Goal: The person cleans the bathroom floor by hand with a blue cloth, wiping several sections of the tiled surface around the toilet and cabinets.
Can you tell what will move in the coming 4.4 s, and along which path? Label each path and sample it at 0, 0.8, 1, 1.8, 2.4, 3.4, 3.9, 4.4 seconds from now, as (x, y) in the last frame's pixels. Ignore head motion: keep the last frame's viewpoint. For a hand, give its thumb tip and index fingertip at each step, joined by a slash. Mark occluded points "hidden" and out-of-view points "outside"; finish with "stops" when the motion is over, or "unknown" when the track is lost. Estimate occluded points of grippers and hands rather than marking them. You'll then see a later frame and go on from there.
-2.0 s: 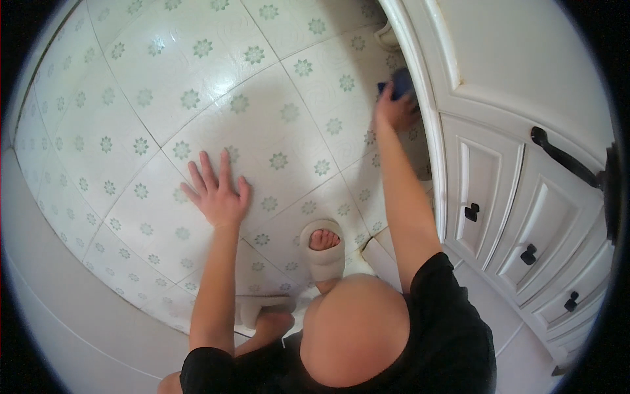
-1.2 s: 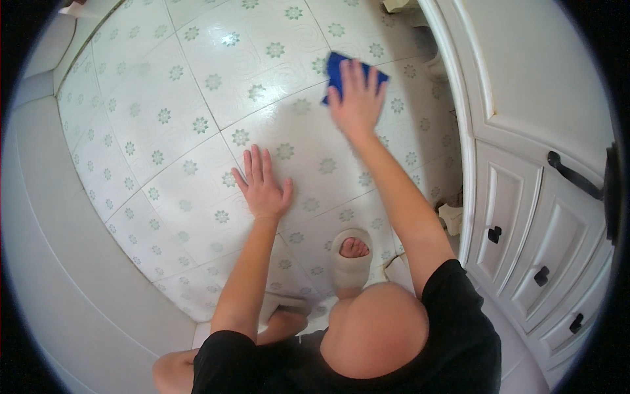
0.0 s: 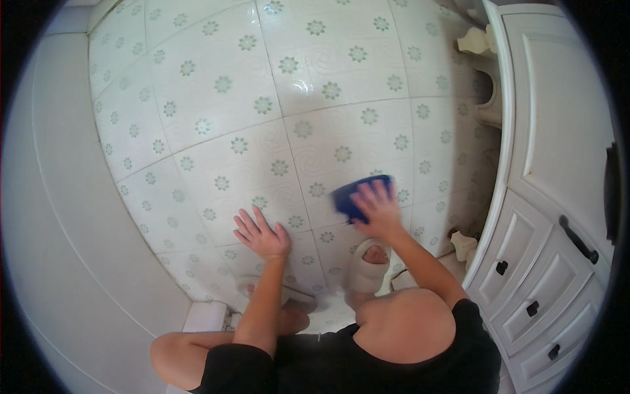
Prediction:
blue cloth: (360, 197) (403, 189) (403, 185) (371, 245) (442, 235) (438, 227) (436, 223) (466, 194)
left hand: (277, 223)/(254, 207) (275, 219)/(250, 203) (272, 213)/(249, 198) (291, 234)/(274, 220) (290, 233)/(271, 219) unknown
right hand: (356, 223)/(353, 193) (391, 201)/(403, 177) (392, 195)/(404, 172) (356, 253)/(371, 235) (443, 233)/(451, 242) (454, 230)/(458, 230) (427, 222)/(441, 223) (461, 188)/(469, 194)

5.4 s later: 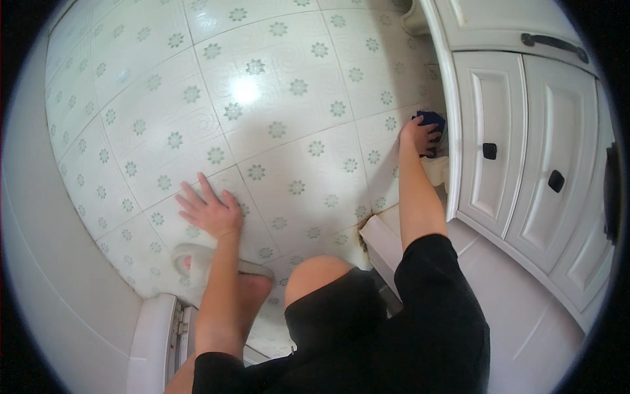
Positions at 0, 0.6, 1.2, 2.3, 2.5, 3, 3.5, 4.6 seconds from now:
blue cloth: (430, 126) (300, 143) (363, 120) (232, 165) (225, 159) (122, 232) (206, 185) (149, 271)
left hand: (223, 192)/(199, 173) (225, 191)/(199, 174) (230, 189)/(203, 174) (229, 183)/(199, 169) (257, 155)/(240, 134) (128, 219)/(112, 216) (232, 189)/(225, 169) (153, 259)/(137, 266)
right hand: (422, 117)/(439, 127) (298, 166)/(301, 134) (355, 135)/(372, 115) (314, 133)/(328, 107) (312, 134)/(326, 107) (318, 135)/(330, 108) (321, 132)/(331, 105) (321, 130)/(330, 104)

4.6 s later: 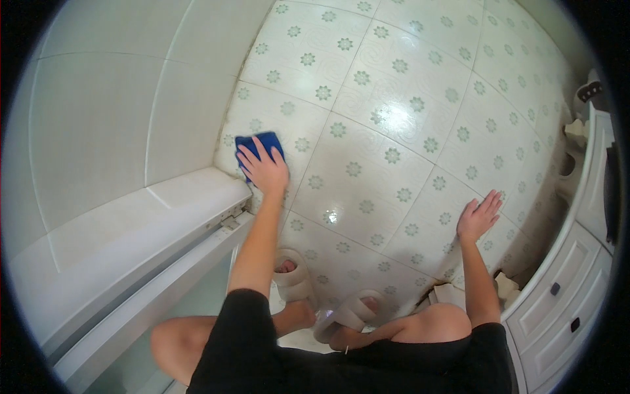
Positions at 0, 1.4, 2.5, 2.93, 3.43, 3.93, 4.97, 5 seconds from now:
blue cloth: (259, 152) (302, 109) (397, 95) (411, 120) (412, 190) (272, 175) (282, 196) (290, 197)
left hand: (274, 149)/(253, 137) (337, 101)/(315, 83) (425, 121)/(422, 93) (410, 144)/(420, 126) (409, 220)/(415, 198) (286, 195)/(277, 179) (294, 205)/(271, 206) (304, 210)/(280, 207)

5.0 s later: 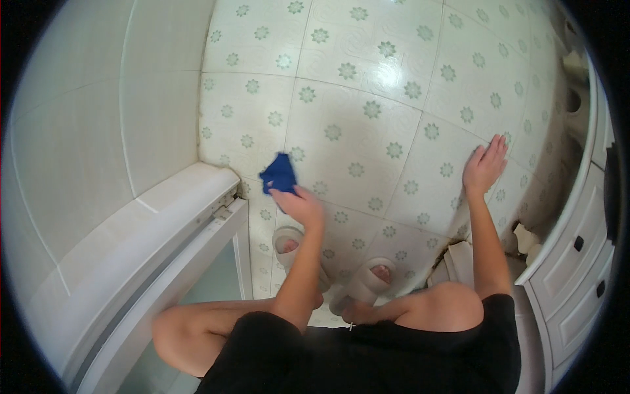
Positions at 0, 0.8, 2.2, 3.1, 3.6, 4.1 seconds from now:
blue cloth: (280, 175) (403, 204) (429, 187) (447, 175) (465, 218) (484, 198)
left hand: (296, 186)/(271, 187) (387, 221)/(398, 197) (428, 211)/(444, 190) (351, 160)/(354, 130) stops
right hand: (483, 146)/(499, 134) (483, 149)/(500, 138) (481, 147)/(496, 136) (425, 181)/(441, 160) (445, 208)/(468, 215) (469, 190)/(492, 188)

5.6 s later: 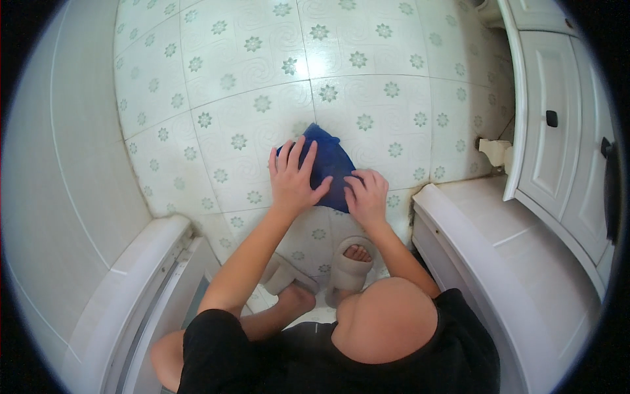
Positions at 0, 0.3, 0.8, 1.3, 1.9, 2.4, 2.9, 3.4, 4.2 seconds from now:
blue cloth: (320, 165) (341, 175) (301, 109) (255, 105) (201, 178) (354, 200) (205, 210) (306, 157) (218, 163)
left hand: (327, 178)/(314, 143) (341, 196)/(344, 166) (319, 134)/(317, 103) (261, 126)/(261, 100) (217, 186)/(194, 179) (364, 220)/(363, 195) (219, 213)/(198, 218) (312, 180)/(312, 152) (225, 180)/(211, 161)
right hand: (349, 190)/(349, 179) (360, 185)/(357, 175) (389, 152)/(401, 133) (385, 156)/(399, 136) (385, 156)/(400, 137) (387, 157)/(401, 137) (383, 158)/(398, 138) (375, 188)/(389, 165) (377, 179)/(389, 157)

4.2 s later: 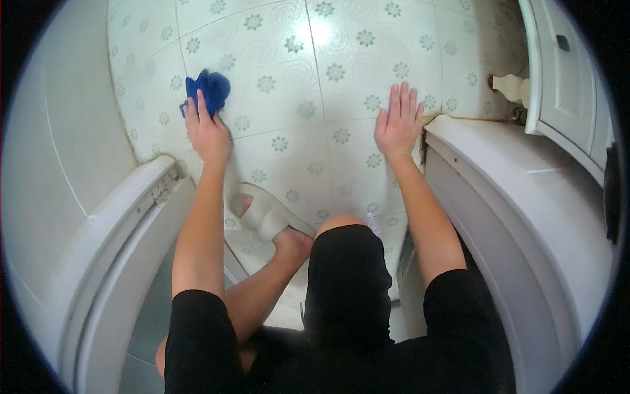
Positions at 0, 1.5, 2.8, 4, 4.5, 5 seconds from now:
blue cloth: (207, 94) (295, 184) (331, 208) (402, 172) (401, 181) (396, 200)
left hand: (214, 112)/(199, 90) (293, 201)/(296, 183) (323, 218)/(338, 210) (397, 192)/(416, 181) (394, 195)/(415, 189) (388, 212)/(408, 210)
right hand: (383, 111)/(395, 86) (386, 99)/(397, 76) (387, 202)/(397, 187) (382, 210)/(398, 201) (364, 221)/(370, 213) (358, 229)/(360, 220)

